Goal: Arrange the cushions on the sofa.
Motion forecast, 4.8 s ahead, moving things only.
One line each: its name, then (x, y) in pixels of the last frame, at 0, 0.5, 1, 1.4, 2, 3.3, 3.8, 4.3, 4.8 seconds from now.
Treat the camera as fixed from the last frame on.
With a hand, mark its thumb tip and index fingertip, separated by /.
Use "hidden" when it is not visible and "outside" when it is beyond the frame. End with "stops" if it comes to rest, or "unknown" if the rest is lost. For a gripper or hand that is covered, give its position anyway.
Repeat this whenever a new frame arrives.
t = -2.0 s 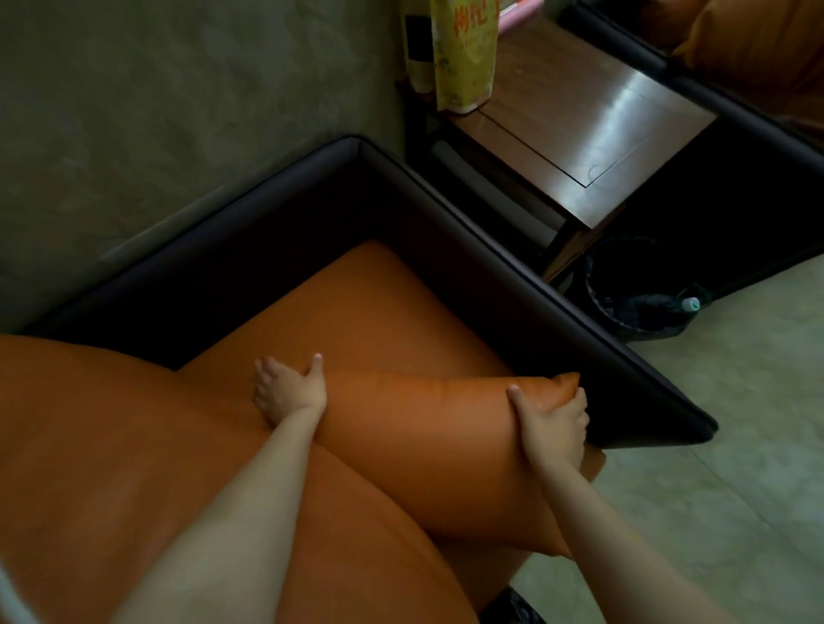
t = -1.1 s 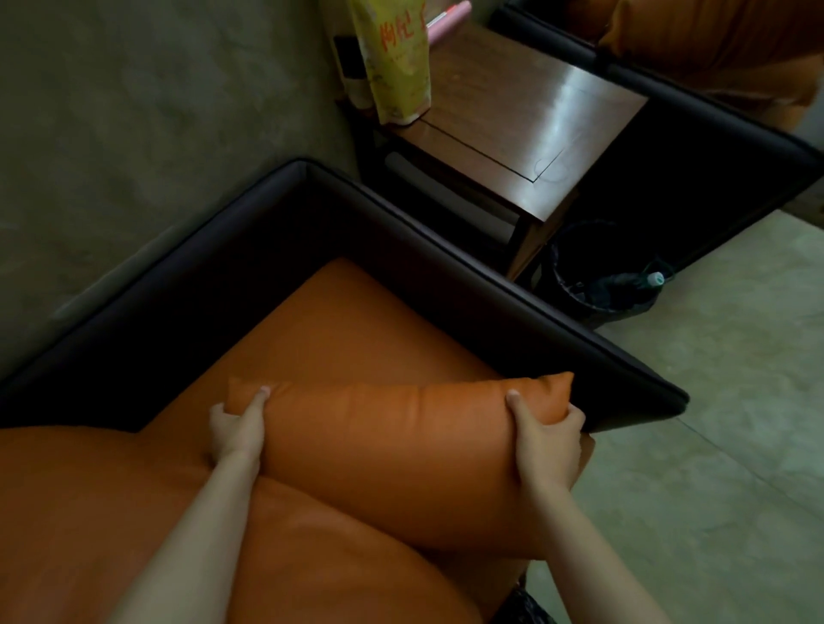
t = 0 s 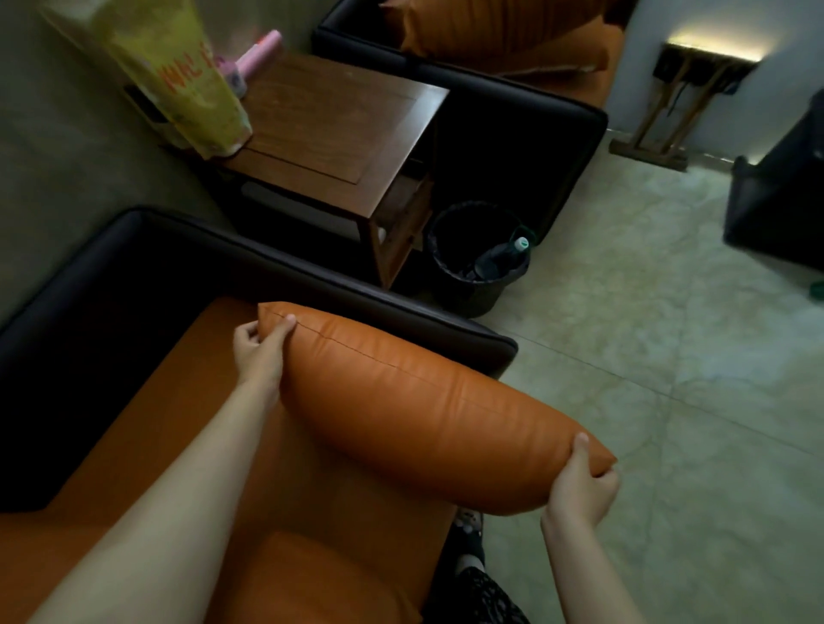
small orange leather cushion: (425, 412) (426, 410) (421, 411) (423, 399) (428, 401) (390, 446) stops
large orange leather cushion: (219, 585) (219, 585) (219, 585) (219, 585) (219, 585) outside outside (109, 611) (175, 511)
left hand: (292, 318)/(267, 319) (292, 322)/(263, 333) (337, 343)/(264, 359) (348, 346)/(271, 377) (318, 355)/(230, 375) outside outside outside (47, 532)/(17, 543)
right hand: (589, 435)/(593, 450) (581, 425)/(593, 438) (449, 352)/(481, 329) (396, 389)/(429, 345) (338, 410)/(363, 351) outside outside (95, 617)/(101, 558) (155, 597)/(127, 512)

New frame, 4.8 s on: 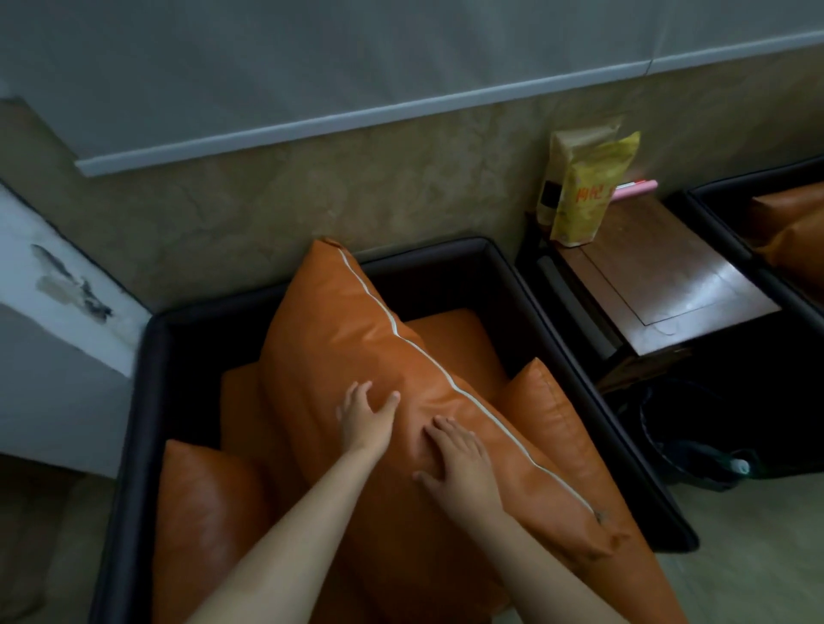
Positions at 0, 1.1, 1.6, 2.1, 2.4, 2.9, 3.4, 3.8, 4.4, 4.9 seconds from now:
large orange leather cushion: (406, 425) (402, 444) (406, 440) (367, 479) (333, 475) (368, 502) (348, 515) (341, 521) (338, 517) (371, 475)
left hand: (393, 391)/(367, 380) (338, 494)/(318, 515) (338, 504)/(339, 509) (301, 497)/(293, 536) (342, 502)/(322, 535) (359, 484)/(336, 510) (323, 501)/(315, 517) (271, 548)/(240, 561) (280, 544)/(284, 573) (362, 505)/(365, 507)
right hand: (413, 467)/(425, 414) (410, 514)/(408, 449) (412, 515)/(418, 447) (410, 481)/(430, 430) (371, 511)/(381, 462) (364, 573)/(387, 514) (347, 584)/(367, 525) (312, 603)/(341, 538) (317, 613)/(353, 544) (373, 554)/(446, 496)

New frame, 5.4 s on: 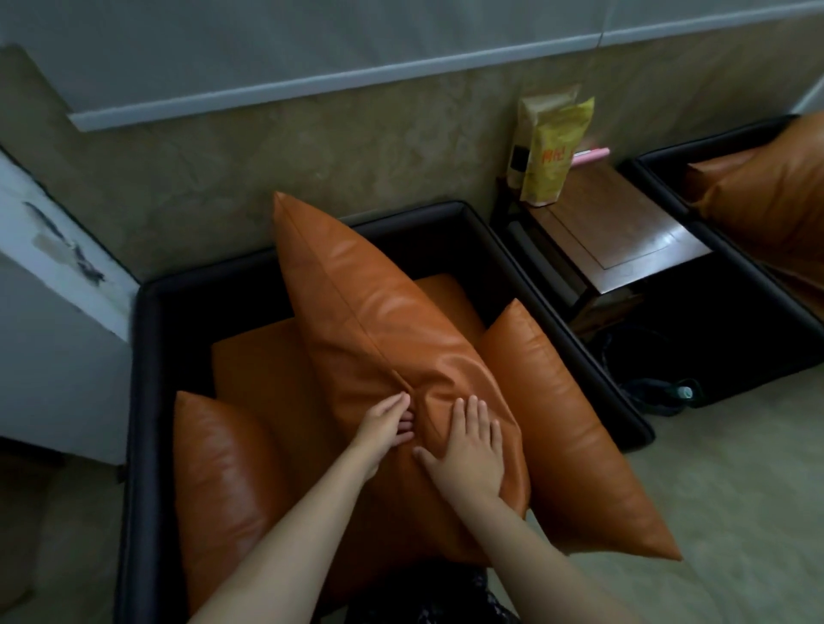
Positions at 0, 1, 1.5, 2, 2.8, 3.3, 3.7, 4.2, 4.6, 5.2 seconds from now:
large orange leather cushion: (402, 380) (427, 361) (432, 352) (424, 357) (382, 401) (374, 406) (370, 399) (375, 385) (375, 372) (375, 372)
left hand: (406, 398)/(407, 397) (392, 318)/(385, 293) (412, 336)/(415, 297) (402, 325)/(398, 308) (346, 331)/(318, 328) (345, 362)/(331, 353) (340, 374)/(336, 341) (333, 352)/(335, 305) (332, 317)/(335, 299) (341, 319)/(337, 309)
right hand: (416, 438)/(465, 389) (453, 410)/(481, 372) (468, 401)/(490, 368) (465, 406)/(471, 404) (466, 383)/(474, 380) (454, 421)/(464, 401) (430, 392)/(454, 382) (448, 395)/(476, 376) (454, 384)/(479, 367) (458, 372)/(471, 369)

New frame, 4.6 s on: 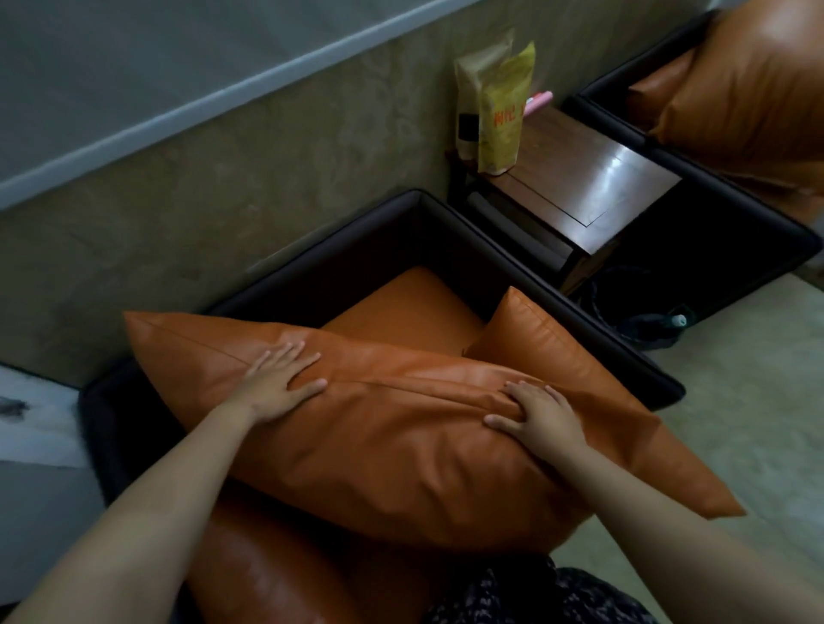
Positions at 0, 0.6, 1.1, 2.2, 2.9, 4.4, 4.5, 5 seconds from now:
large orange leather cushion: (393, 425) (392, 426) (396, 434) (304, 338) (301, 294) (331, 331) (331, 330) (324, 333)
left hand: (327, 383)/(319, 350) (334, 373)/(324, 359) (322, 362)/(308, 370) (91, 241)/(72, 269) (156, 233)/(146, 275) (247, 292)/(226, 293) (248, 293)/(227, 295) (259, 313)/(227, 309)
right hand: (483, 413)/(501, 381) (482, 396)/(491, 384) (488, 391)/(511, 404) (399, 157)/(431, 180) (346, 128)/(363, 132) (349, 245)/(352, 219) (349, 245)/(351, 220) (372, 268)/(374, 245)

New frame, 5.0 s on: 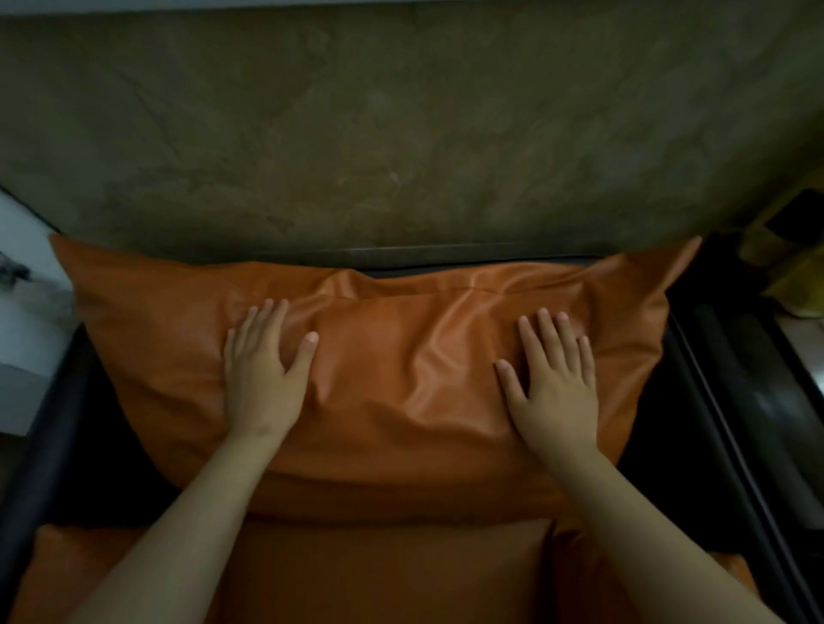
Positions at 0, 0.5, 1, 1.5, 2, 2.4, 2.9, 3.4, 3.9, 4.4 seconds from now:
large orange leather cushion: (386, 386) (384, 388) (385, 369) (388, 377) (373, 398) stops
small orange leather cushion: (84, 573) (84, 573) (84, 573) (84, 573) (84, 573) (84, 573) outside outside outside (133, 559)
left hand: (311, 329)/(280, 297) (434, 475)/(389, 391) (460, 416)/(411, 334) (464, 448)/(407, 360) (324, 512)/(268, 437) outside outside outside outside/(17, 613) outside
right hand: (503, 359)/(527, 321) (513, 446)/(562, 387) (496, 391)/(551, 326) (507, 423)/(558, 351) (360, 522)/(420, 427) outside/(179, 606) outside outside outside outside

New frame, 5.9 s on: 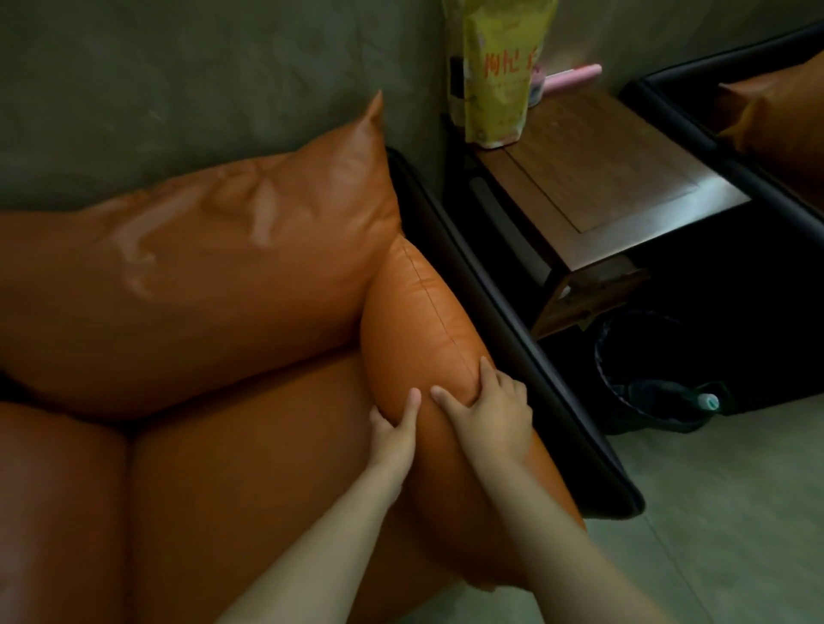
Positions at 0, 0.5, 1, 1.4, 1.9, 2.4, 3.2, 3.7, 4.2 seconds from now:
small orange leather cushion: (457, 418) (461, 409) (465, 411) (510, 376) stops
large orange leather cushion: (193, 283) (193, 283) (193, 283) (193, 283) (193, 283) (186, 252) (192, 271) stops
left hand: (411, 387)/(377, 399) (408, 365)/(375, 383) (371, 373)/(334, 374) (258, 341)/(207, 325) (223, 313)/(213, 272) (229, 273)/(217, 246) (214, 325)/(194, 279) (80, 445)/(53, 380) outside
right hand: (435, 382)/(491, 353) (431, 364)/(481, 337) (416, 381)/(474, 338) (302, 363)/(342, 303) (216, 283)/(245, 233) (231, 264)/(253, 215) (244, 306)/(255, 245) (103, 423)/(127, 346) outside/(27, 501)

